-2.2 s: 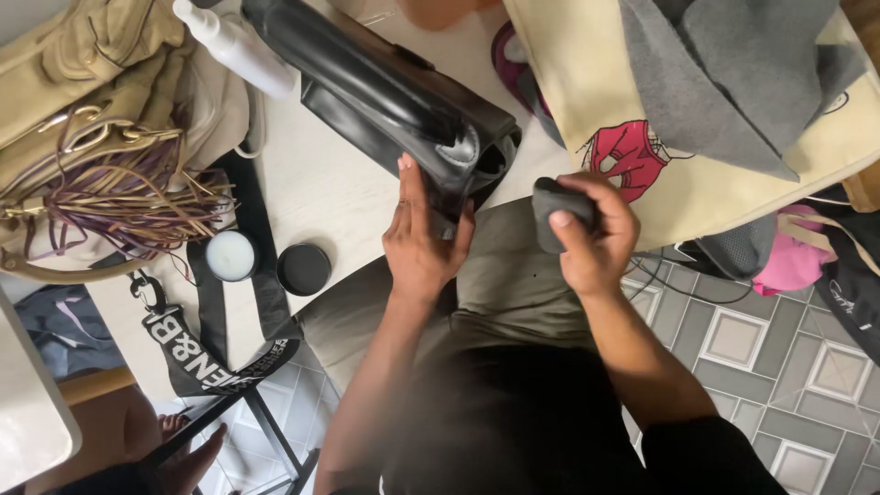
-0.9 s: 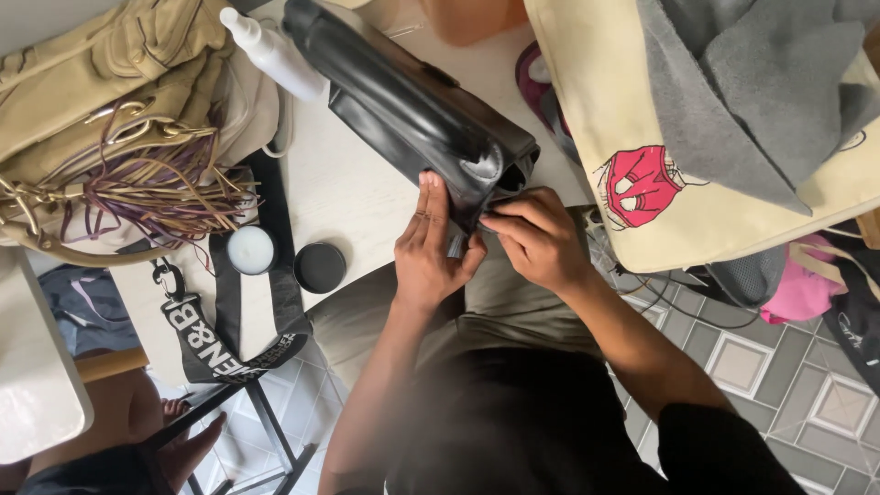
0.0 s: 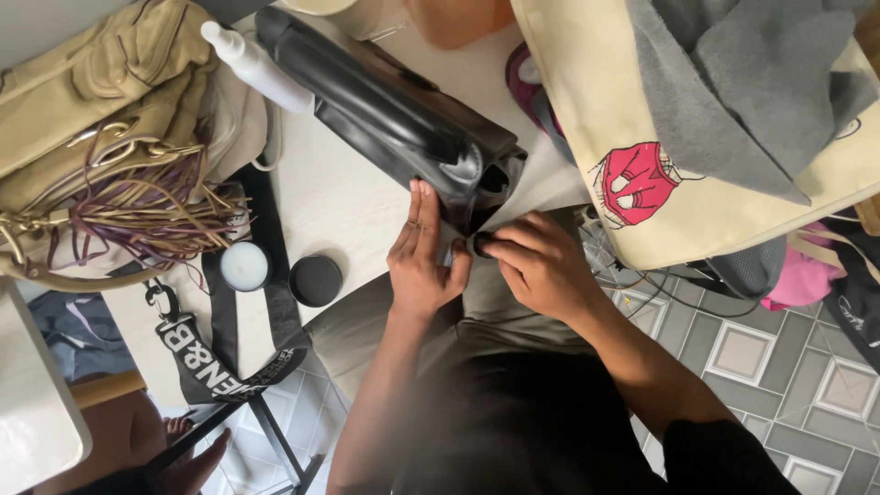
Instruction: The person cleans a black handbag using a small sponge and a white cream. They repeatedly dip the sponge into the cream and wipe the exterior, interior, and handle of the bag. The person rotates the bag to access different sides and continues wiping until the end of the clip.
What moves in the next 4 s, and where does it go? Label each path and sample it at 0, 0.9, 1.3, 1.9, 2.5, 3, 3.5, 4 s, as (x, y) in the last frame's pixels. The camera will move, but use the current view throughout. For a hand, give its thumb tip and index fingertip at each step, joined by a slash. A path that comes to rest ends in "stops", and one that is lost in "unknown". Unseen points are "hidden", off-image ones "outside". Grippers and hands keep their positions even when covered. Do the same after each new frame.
black leather handbag: (396, 113) (392, 92) (391, 88) (394, 82) (398, 68) (398, 71) (393, 78) (394, 81)
small dark grey sponge: (485, 245) (516, 226) (511, 222) (556, 191) (510, 206) (517, 203) (528, 195) (487, 185)
left hand: (454, 241)/(431, 187) (496, 172)/(447, 129) (466, 167)/(444, 131) (535, 135)/(479, 67) (498, 148)/(504, 86) (486, 144)/(503, 93) (467, 160)/(493, 98) (457, 162)/(495, 91)
right hand: (497, 242)/(486, 246) (515, 230)/(509, 215) (512, 224)/(500, 210) (552, 195)/(560, 175) (503, 200)/(496, 189) (511, 200)/(499, 181) (531, 197)/(531, 183) (478, 182)/(475, 182)

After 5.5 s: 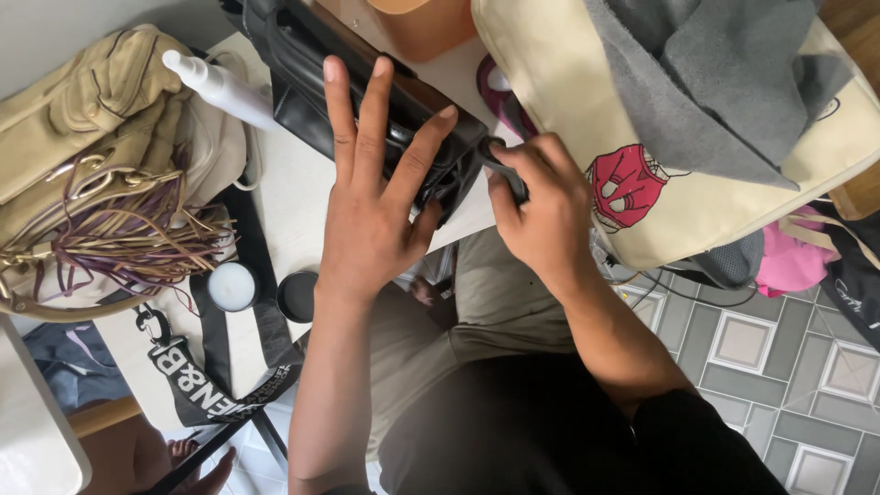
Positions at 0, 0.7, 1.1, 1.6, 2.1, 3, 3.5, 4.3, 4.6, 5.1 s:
small dark grey sponge: (502, 166) (482, 156) (485, 182) (449, 245) (460, 254) (491, 182) (475, 182) (457, 209) (468, 229) (443, 221)
left hand: (411, 183)/(449, 113) (417, 177)/(448, 115) (410, 183)/(444, 113) (412, 177)/(445, 113) (409, 180)/(446, 113) (418, 182)/(448, 112) (421, 176)/(445, 113) (430, 181)/(444, 113) (431, 179)/(446, 111) (410, 182)/(440, 111)
right hand: (499, 168)/(493, 149) (487, 167)/(474, 154) (473, 181)/(474, 164) (441, 246)/(433, 238) (446, 259)/(434, 243) (475, 176)/(473, 161) (472, 191)/(474, 179) (443, 224)/(443, 220) (455, 229)/(441, 232) (424, 213)/(411, 217)

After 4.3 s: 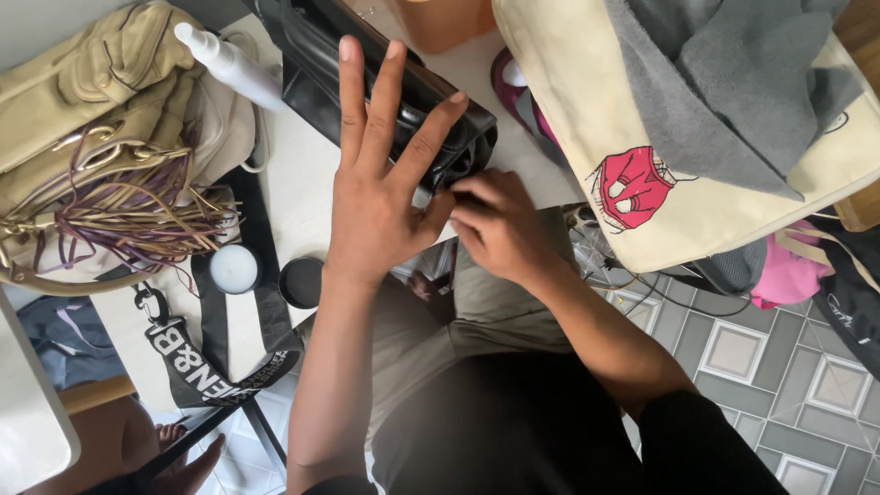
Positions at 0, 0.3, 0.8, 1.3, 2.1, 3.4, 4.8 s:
black leather handbag: (369, 89) (371, 88) (373, 86) (354, 93) (377, 106) (404, 137) (354, 143)
small dark grey sponge: (463, 201) (475, 220) (451, 211) (467, 245) (492, 298) (474, 301) (484, 296)
left hand: (440, 170)/(459, 100) (442, 168)/(462, 99) (425, 166)/(457, 98) (400, 208)/(435, 104) (420, 364)/(404, 307) (420, 150)/(386, 99) (307, 205)/(272, 191)
right hand: (449, 215)/(450, 212) (463, 219)/(449, 221) (433, 201)/(419, 205) (420, 218)/(404, 218) (477, 309)/(468, 301) (470, 290)/(455, 285) (485, 282)/(464, 273)

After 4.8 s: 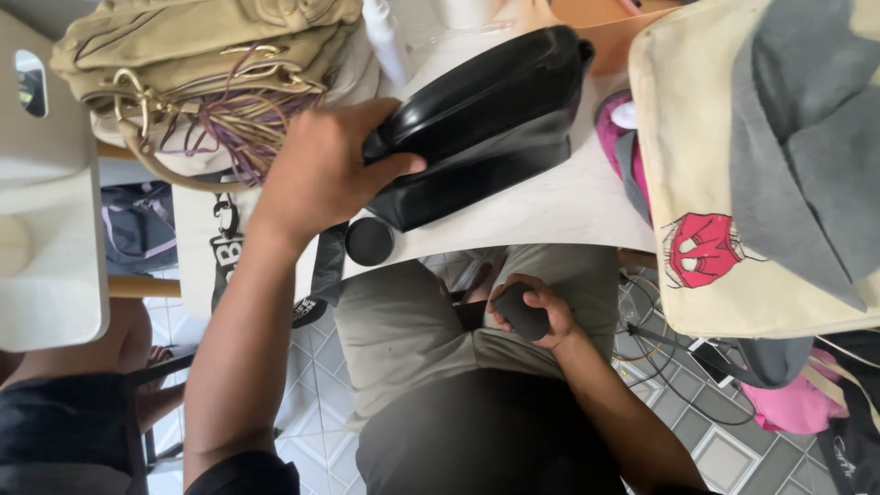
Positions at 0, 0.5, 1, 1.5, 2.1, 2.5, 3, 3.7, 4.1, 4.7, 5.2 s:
black leather handbag: (478, 127) (495, 120) (486, 131) (501, 134) (496, 124) (488, 123) (489, 125) (501, 132) (501, 108) (485, 122) (493, 126)
small dark grey sponge: (521, 311) (529, 313) (540, 310) (590, 228) (558, 96) (563, 82) (523, 102) (526, 111) (456, 172) (544, 94) (581, 55)
left hand: (419, 165)/(396, 144) (464, 208)/(432, 141) (449, 197)/(424, 133) (448, 199)/(431, 163) (435, 194)/(432, 181) (420, 190)/(428, 184) (381, 183)/(415, 177) (468, 207)/(446, 187) (458, 202)/(439, 195) (444, 197)/(431, 189) (452, 200)/(436, 198)
right hand: (527, 298)/(508, 284) (538, 299)/(508, 296) (548, 289)/(524, 291) (597, 232)/(603, 203) (540, 103)/(537, 82) (565, 78)/(562, 51) (517, 106)/(520, 76) (516, 102)/(517, 91) (456, 183)/(446, 162) (544, 97)/(540, 73) (575, 48)/(572, 13)

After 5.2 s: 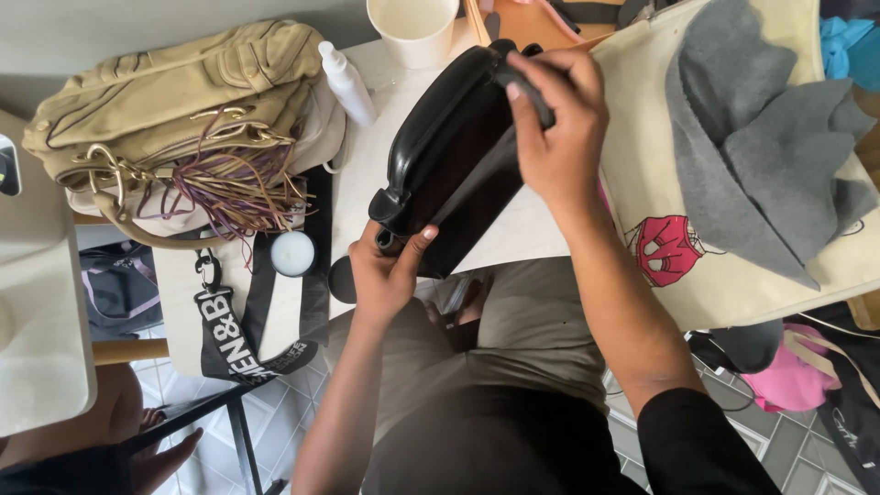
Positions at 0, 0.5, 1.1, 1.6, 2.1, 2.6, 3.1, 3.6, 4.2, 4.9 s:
small dark grey sponge: (524, 91) (408, 219) (503, 201) (480, 277) (525, 332) (442, 346) (370, 327) (292, 261) (288, 261) hidden
round tin of white cream: (291, 253) (291, 253) (291, 253) (291, 253) (291, 253) (291, 253) (296, 258) (296, 270) stops
left hand: (426, 231)/(410, 231) (423, 229)/(411, 227) (418, 232)/(408, 223) (432, 239)/(411, 226) (411, 408)/(409, 369) (313, 303)/(249, 266) (323, 277)/(271, 252) (321, 291)/(275, 256) (324, 291)/(281, 261) (327, 290)/(283, 263)
right hand: (518, 85)/(510, 56) (412, 231)/(398, 218) (496, 206)/(522, 101) (476, 290)/(437, 227) (525, 317)/(511, 312) (440, 322)/(414, 322) (370, 336)/(358, 312) (305, 255)/(287, 258) (299, 256)/(283, 257) (313, 270)/(308, 272)

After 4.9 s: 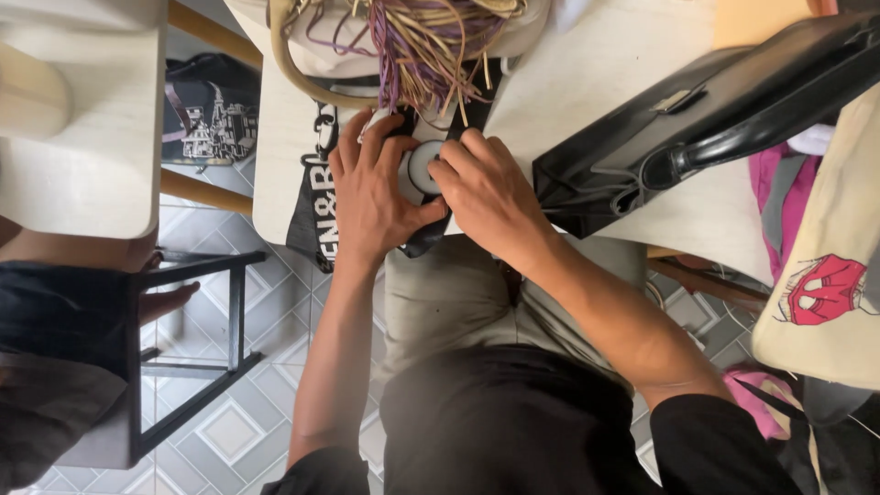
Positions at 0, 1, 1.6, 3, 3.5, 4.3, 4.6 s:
black leather handbag: (704, 124) (704, 124) (704, 124) (704, 124) (748, 113) (741, 107) (737, 115)
small dark grey sponge: hidden (617, 306) (723, 281) (718, 291) (814, 217) (762, 171) (738, 180)
left hand: (449, 199)/(414, 150) (444, 200)/(404, 136) (747, 298)/(750, 261) outside (710, 182)/(717, 133) (698, 185)/(710, 145) (692, 194)/(706, 156)
right hand: (448, 171)/(439, 171) (628, 297)/(593, 265) (777, 352)/(700, 266) (753, 281)/(754, 245) (795, 216)/(821, 194) (783, 167)/(767, 161) (769, 183)/(752, 171)

